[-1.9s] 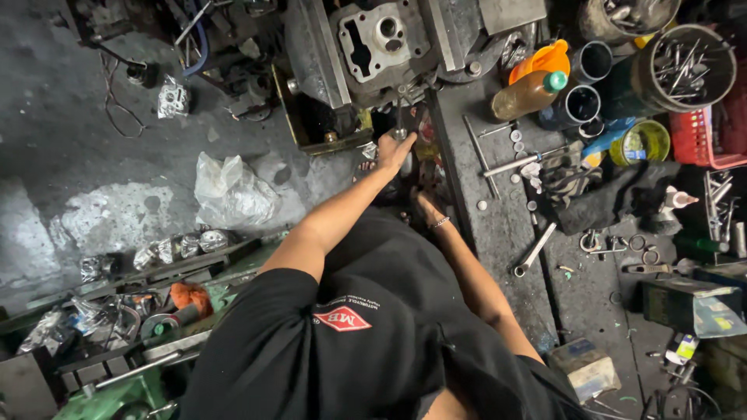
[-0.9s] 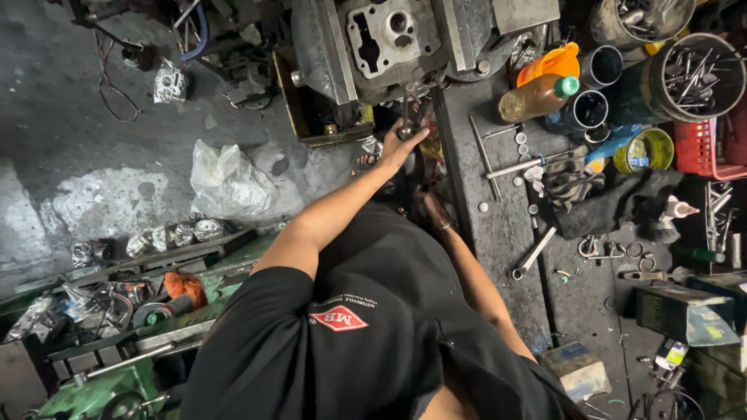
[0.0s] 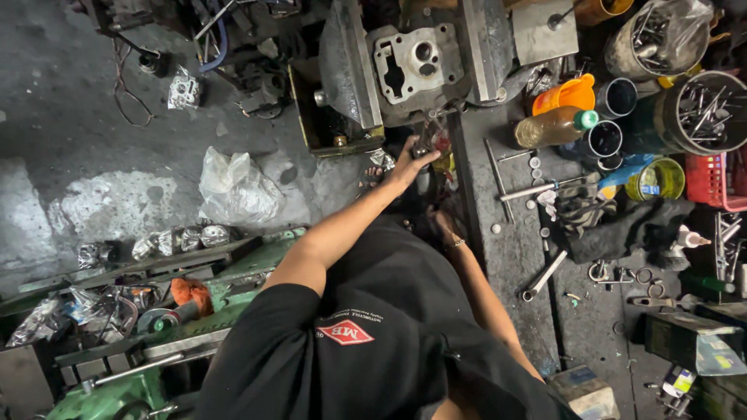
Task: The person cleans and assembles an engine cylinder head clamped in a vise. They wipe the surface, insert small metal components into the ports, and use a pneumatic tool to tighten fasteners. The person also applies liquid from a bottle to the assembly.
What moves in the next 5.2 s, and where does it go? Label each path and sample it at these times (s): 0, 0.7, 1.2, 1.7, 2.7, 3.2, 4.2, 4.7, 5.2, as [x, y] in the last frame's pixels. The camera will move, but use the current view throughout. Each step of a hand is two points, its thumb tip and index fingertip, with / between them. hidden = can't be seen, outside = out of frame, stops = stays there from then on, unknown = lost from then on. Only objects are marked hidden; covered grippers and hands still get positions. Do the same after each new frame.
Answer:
left hand: [438, 155]/[429, 144] [441, 157]/[432, 146] [442, 159]/[421, 141] [442, 155]/[438, 150] [426, 122]/[427, 121] [426, 122]/[433, 134] [424, 127]/[424, 122] stops
right hand: [414, 186]/[420, 207] [417, 197]/[409, 212] [415, 198]/[410, 207] [427, 214]/[424, 224] [425, 213]/[419, 218] [429, 218]/[423, 216] [427, 219]/[426, 212] [432, 221]/[427, 216] [430, 220]/[427, 209]

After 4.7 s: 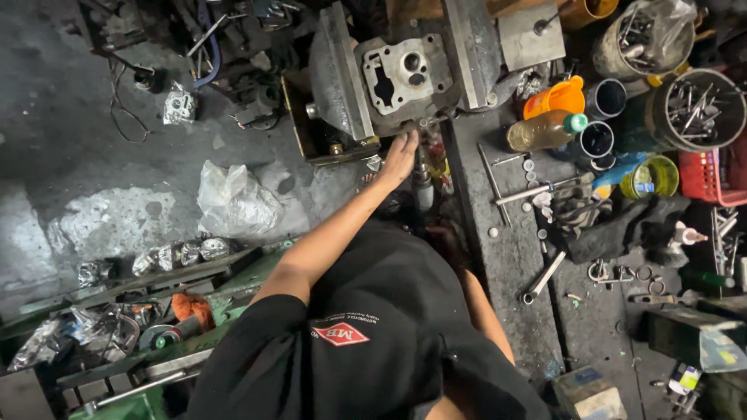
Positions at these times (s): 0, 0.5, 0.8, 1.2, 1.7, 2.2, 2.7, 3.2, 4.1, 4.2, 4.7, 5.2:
left hand: [415, 132]/[415, 127] [413, 136]/[416, 132] [418, 139]/[420, 131] [413, 136]/[417, 139] [413, 136]/[417, 135] [415, 137]/[419, 146] [414, 137]/[419, 145] [414, 137]/[419, 142] [412, 137]/[413, 136] [413, 137]/[413, 137] stops

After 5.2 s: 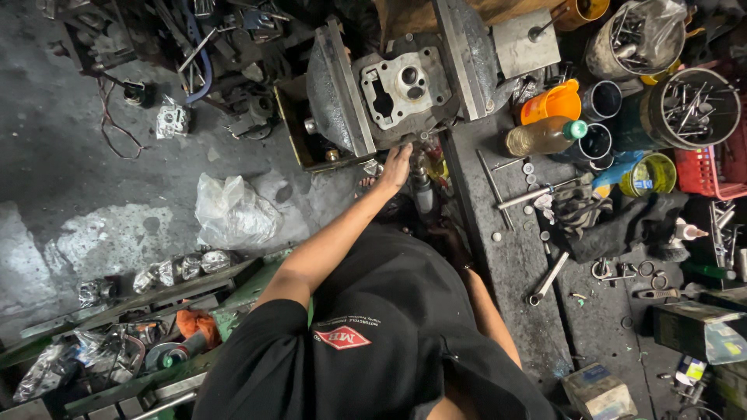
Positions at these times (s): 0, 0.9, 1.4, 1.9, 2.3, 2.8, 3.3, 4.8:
left hand: [413, 138]/[411, 141] [415, 139]/[411, 139] [416, 156]/[411, 150] [397, 164]/[398, 160] [399, 165]/[397, 163] [400, 160]/[394, 163] [405, 143]/[397, 137] [421, 196]/[409, 180]
right hand: [430, 229]/[424, 219] [434, 225]/[429, 217] [448, 222]/[440, 215] [450, 225]/[439, 216] [447, 235]/[430, 224] [446, 240]/[430, 231] [444, 244]/[434, 238] [438, 217]/[427, 222]

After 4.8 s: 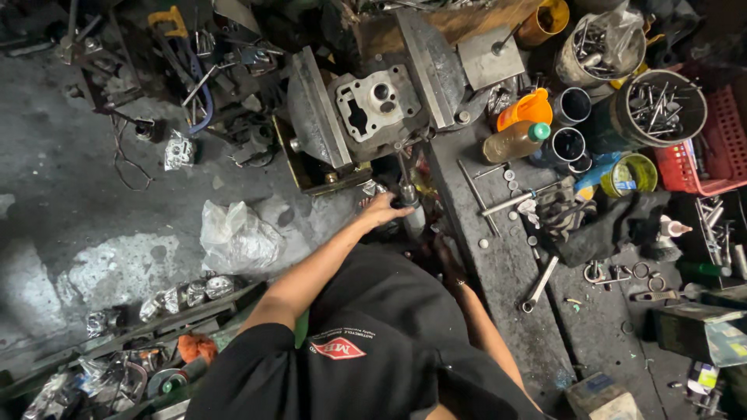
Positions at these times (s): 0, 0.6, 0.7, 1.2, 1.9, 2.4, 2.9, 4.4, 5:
right hand: [429, 230]/[419, 236] [405, 218]/[395, 224] [399, 224]/[391, 222] [402, 248]/[403, 243] [402, 226]/[404, 224] [414, 237]/[412, 237] [411, 247]/[416, 245] [403, 242]/[409, 242] [408, 230]/[403, 242]

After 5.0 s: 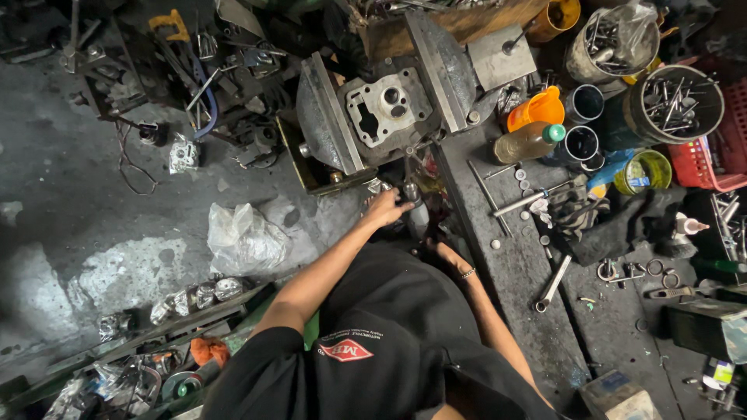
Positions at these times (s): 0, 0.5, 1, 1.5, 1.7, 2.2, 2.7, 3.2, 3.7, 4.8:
left hand: [413, 207]/[402, 192] [415, 207]/[402, 194] [415, 207]/[405, 195] [414, 208]/[404, 195] [412, 208]/[403, 197] [411, 203]/[398, 190] [388, 205]/[380, 183] [420, 219]/[409, 206] [418, 206]/[411, 205] [414, 197]/[411, 195]
right hand: [415, 232]/[409, 243] [417, 232]/[416, 248] [420, 230]/[408, 242] [418, 245]/[426, 255] [422, 241]/[427, 249] [419, 232]/[416, 248] [423, 241]/[414, 250] [422, 246]/[417, 258] [420, 249]/[420, 249] [591, 122]/[585, 114]

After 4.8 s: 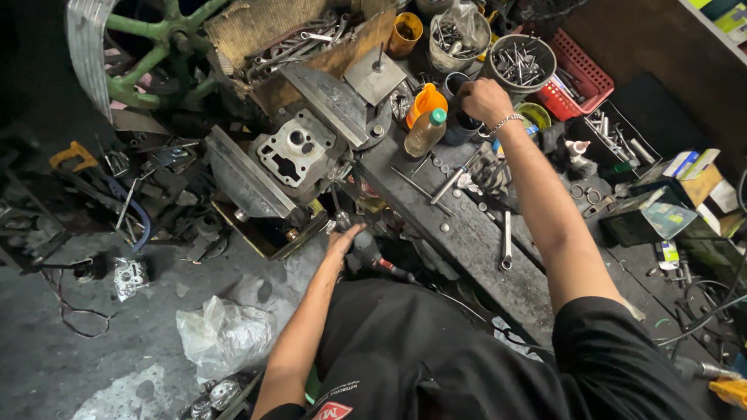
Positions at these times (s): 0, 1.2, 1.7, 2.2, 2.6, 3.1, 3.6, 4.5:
right hand: [469, 99]/[462, 96] [334, 184]/[310, 154] [323, 173]/[307, 140] [322, 184]/[306, 145] [311, 170]/[304, 134] [347, 205]/[345, 190] [370, 272]/[366, 274] [377, 268]/[375, 270]

